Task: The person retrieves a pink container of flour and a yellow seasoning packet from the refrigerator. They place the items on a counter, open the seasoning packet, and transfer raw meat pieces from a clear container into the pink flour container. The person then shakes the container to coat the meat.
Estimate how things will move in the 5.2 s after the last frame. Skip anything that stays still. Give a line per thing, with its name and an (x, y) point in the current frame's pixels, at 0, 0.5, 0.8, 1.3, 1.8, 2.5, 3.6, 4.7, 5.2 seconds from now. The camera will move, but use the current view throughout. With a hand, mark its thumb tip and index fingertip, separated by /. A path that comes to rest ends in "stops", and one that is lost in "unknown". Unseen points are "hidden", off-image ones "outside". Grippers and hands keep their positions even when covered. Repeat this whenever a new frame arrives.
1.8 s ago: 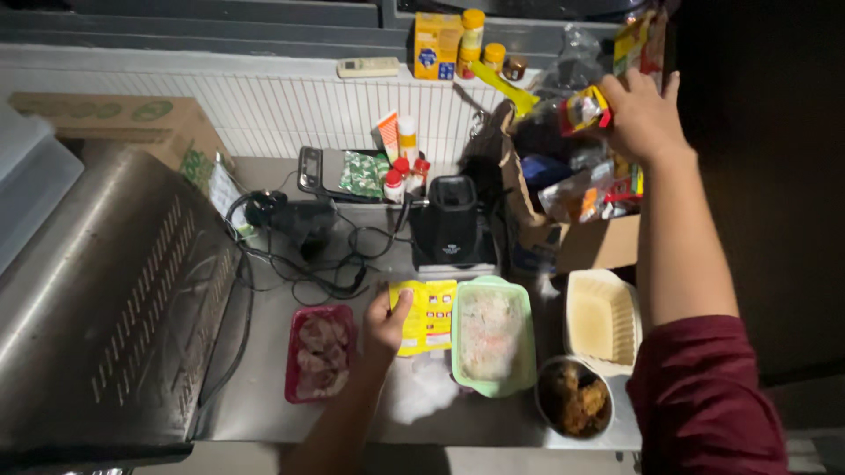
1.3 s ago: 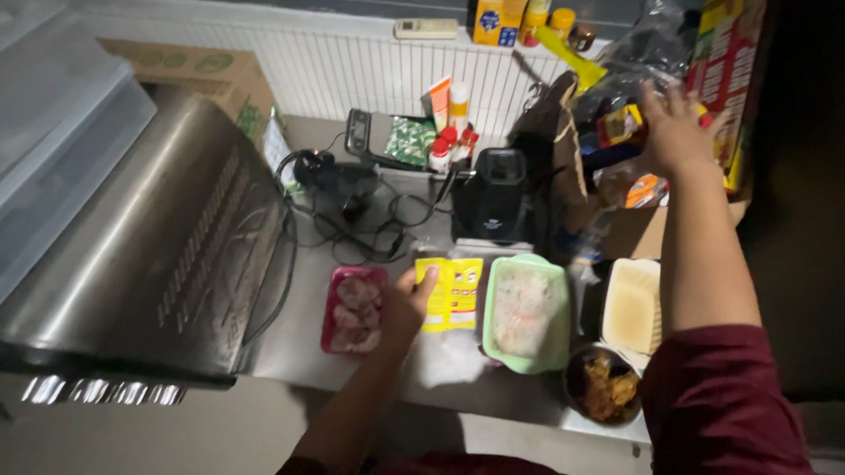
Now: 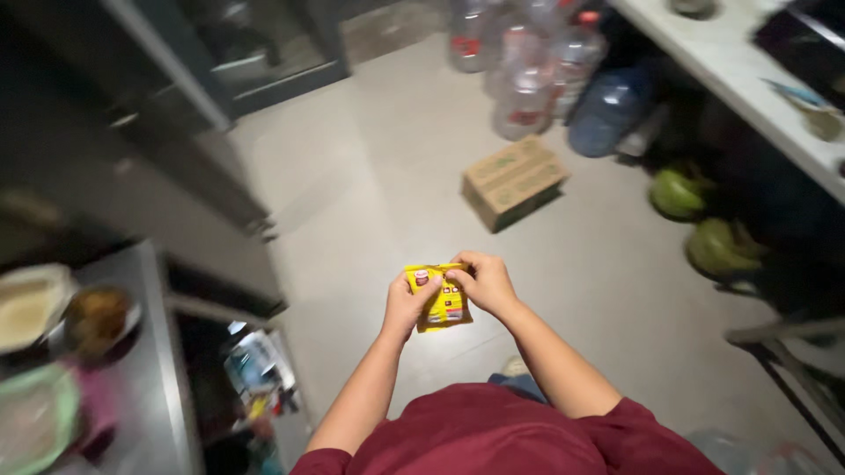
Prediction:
yellow seasoning packet: (440, 296) (688, 227) (734, 177) (805, 94) (791, 84) (804, 62) (838, 75) (815, 88) (780, 92)
olive-green scissors: hidden (821, 113) (821, 113) (821, 113) (807, 104) outside outside (837, 97) (837, 97)
small red wrapper scrap: hidden hidden (836, 108) (836, 108) (836, 108) (836, 108) (836, 108) hidden (785, 57)
left hand: (435, 277)/(432, 272) (688, 221)/(684, 219) (735, 171)/(731, 168) (808, 88)/(800, 92) (792, 77)/(781, 83) (806, 55)/(793, 55) (842, 65)/(838, 70) (815, 80)/(807, 83) (767, 88)/(756, 88)
right hand: (449, 272)/(450, 268) (728, 212)/(716, 210) (805, 200)/(802, 196) outside (831, 111)/(828, 99) outside outside (842, 96)/(835, 95) (799, 59)/(784, 53)

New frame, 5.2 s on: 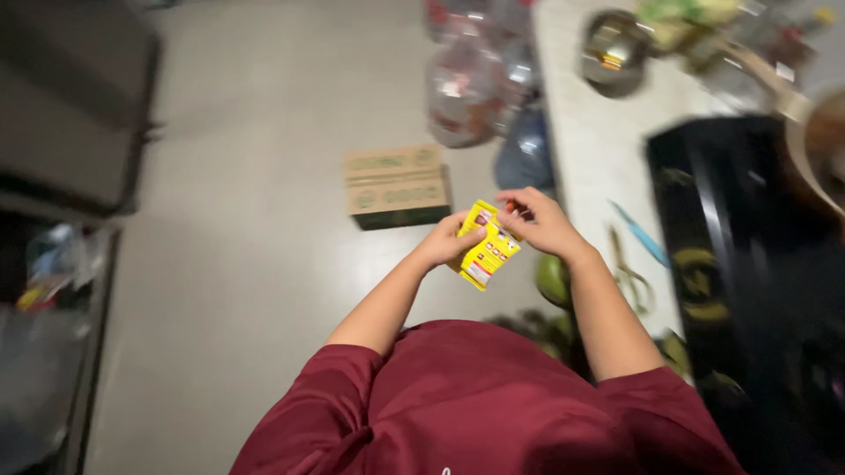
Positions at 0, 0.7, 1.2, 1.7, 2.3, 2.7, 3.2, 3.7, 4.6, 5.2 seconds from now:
yellow seasoning packet: (485, 245) (129, 306) outside outside outside outside outside outside outside outside
left hand: (484, 232)/(488, 224) (129, 282)/(143, 274) outside outside outside outside outside outside outside outside
right hand: (503, 218)/(499, 202) (80, 263)/(72, 275) outside outside outside outside outside outside outside outside

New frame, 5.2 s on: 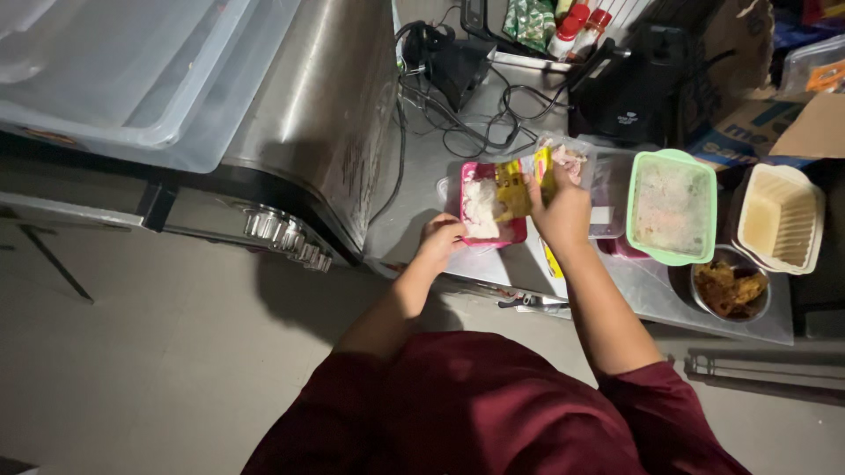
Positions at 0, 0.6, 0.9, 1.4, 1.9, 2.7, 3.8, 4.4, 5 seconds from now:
yellow seasoning packet: (522, 183) (532, 202) (530, 225) (541, 218) (529, 225) (583, 232) stops
pink plastic container: (491, 203) (470, 198) (471, 194) (454, 185) (450, 189) (478, 188) (470, 190) (570, 377) outside
clear plastic lid with pink label: hidden hidden hidden hidden hidden hidden (502, 258) (586, 459) outside
left hand: (465, 228)/(462, 223) (451, 234)/(445, 232) (450, 231)/(442, 228) (434, 221)/(426, 218) (428, 223)/(419, 221) (454, 223)/(445, 221) (439, 225)/(433, 218) (518, 376)/(518, 367) outside
right hand: (524, 180)/(541, 173) (548, 203)/(548, 194) (542, 231)/(549, 215) (543, 241)/(558, 243) (516, 241)/(535, 238) (566, 244)/(590, 242) (529, 301)/(529, 291) (653, 445)/(655, 430) outside

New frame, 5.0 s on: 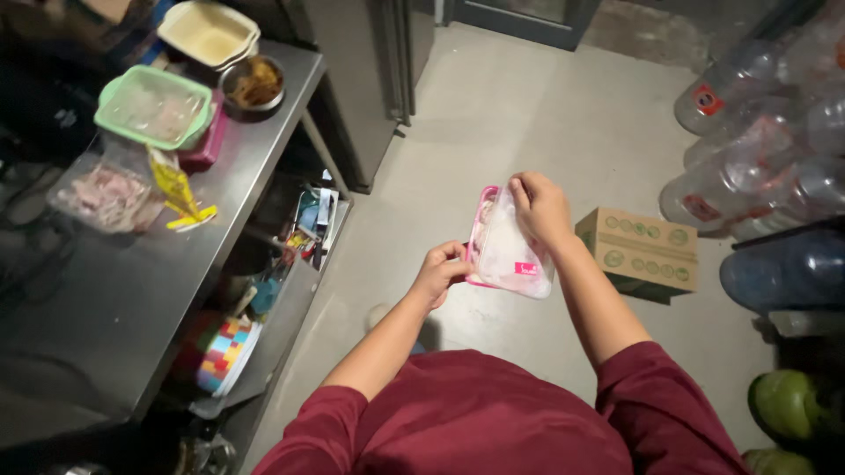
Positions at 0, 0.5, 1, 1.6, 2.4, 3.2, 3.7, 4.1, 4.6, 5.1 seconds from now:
pink plastic container: (502, 237) (642, 242) outside outside outside outside outside outside outside outside
clear plastic lid with pink label: (511, 243) (649, 244) outside outside outside outside outside outside outside outside
left hand: (471, 267)/(463, 262) (587, 247)/(585, 238) (805, 387)/(805, 380) outside outside outside outside outside outside outside
right hand: (512, 181)/(512, 180) (687, 185)/(690, 194) outside outside outside outside outside outside outside outside

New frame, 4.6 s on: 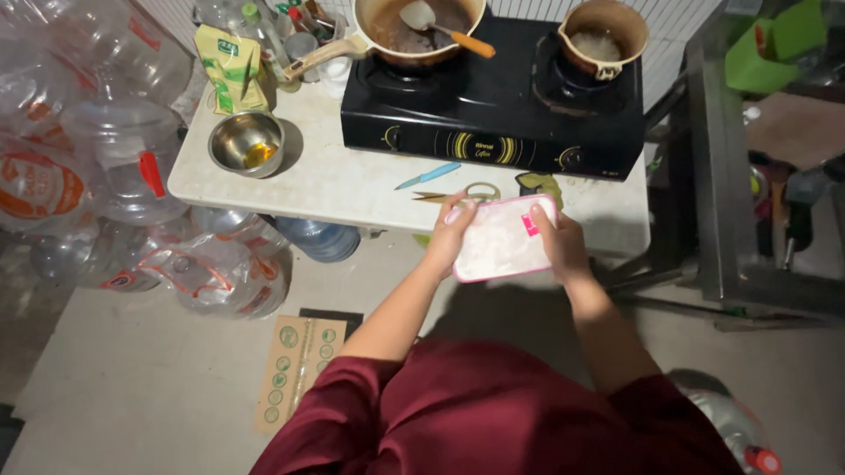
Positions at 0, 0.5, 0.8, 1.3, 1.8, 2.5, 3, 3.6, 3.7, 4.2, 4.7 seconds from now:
pink plastic container: (504, 239) (520, 209) (492, 242) (530, 220) (490, 264) (503, 256) (509, 240) (499, 248) (508, 255) (515, 243) (535, 227)
clear plastic lid with pink label: (504, 239) (520, 209) (492, 242) (530, 220) (490, 264) (503, 256) (506, 252) (499, 249) (504, 266) (515, 243) (536, 225)
left hand: (470, 211)/(471, 204) (460, 223)/(469, 219) (425, 203)/(439, 198) (405, 216)/(416, 210) (406, 216)/(421, 212) (450, 211)/(464, 210) (459, 232)/(460, 210) (459, 232)/(460, 216) (458, 244)/(460, 227) (426, 222)/(448, 226) (403, 211)/(421, 203)
right hand: (538, 214)/(528, 221) (525, 209)/(541, 193) (512, 231)/(518, 216) (530, 228)/(531, 213) (507, 248)/(510, 224) (519, 252)/(512, 230) (541, 238)/(553, 220) (537, 244)/(538, 232) (543, 257)/(550, 236) (548, 231)/(542, 223) (556, 234)/(554, 226)

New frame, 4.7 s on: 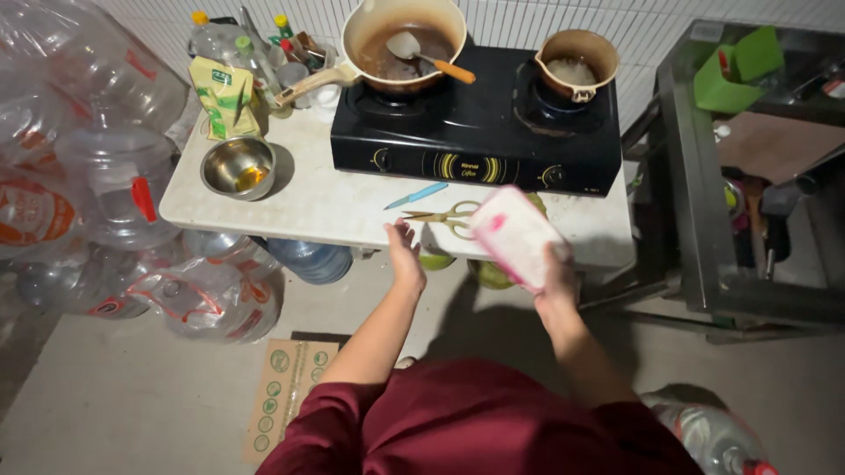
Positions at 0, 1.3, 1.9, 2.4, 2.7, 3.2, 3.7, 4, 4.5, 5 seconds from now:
pink plastic container: (519, 239) (522, 227) (480, 268) (522, 225) (507, 231) (486, 257) (470, 258) (457, 246) (507, 218) (507, 239)
clear plastic lid with pink label: (520, 237) (522, 227) (480, 268) (524, 224) (508, 230) (486, 257) (470, 258) (459, 242) (508, 218) (507, 239)
left hand: (391, 227)/(409, 220) (435, 239)/(453, 227) (418, 232)/(453, 221) (405, 232)/(431, 223) (424, 231)/(477, 231) (418, 234)/(463, 225) (417, 232)/(468, 222) (406, 228)/(453, 213) (417, 236)/(435, 199) (394, 223)/(409, 206)
right hand: (539, 245)/(537, 238) (528, 242)/(530, 236) (508, 257)/(505, 244) (529, 245)/(521, 243) (519, 250)/(513, 248) (512, 253)/(505, 254) (496, 255)/(488, 251) (476, 295)/(483, 253) (546, 226)/(536, 216) (547, 240)/(547, 233)

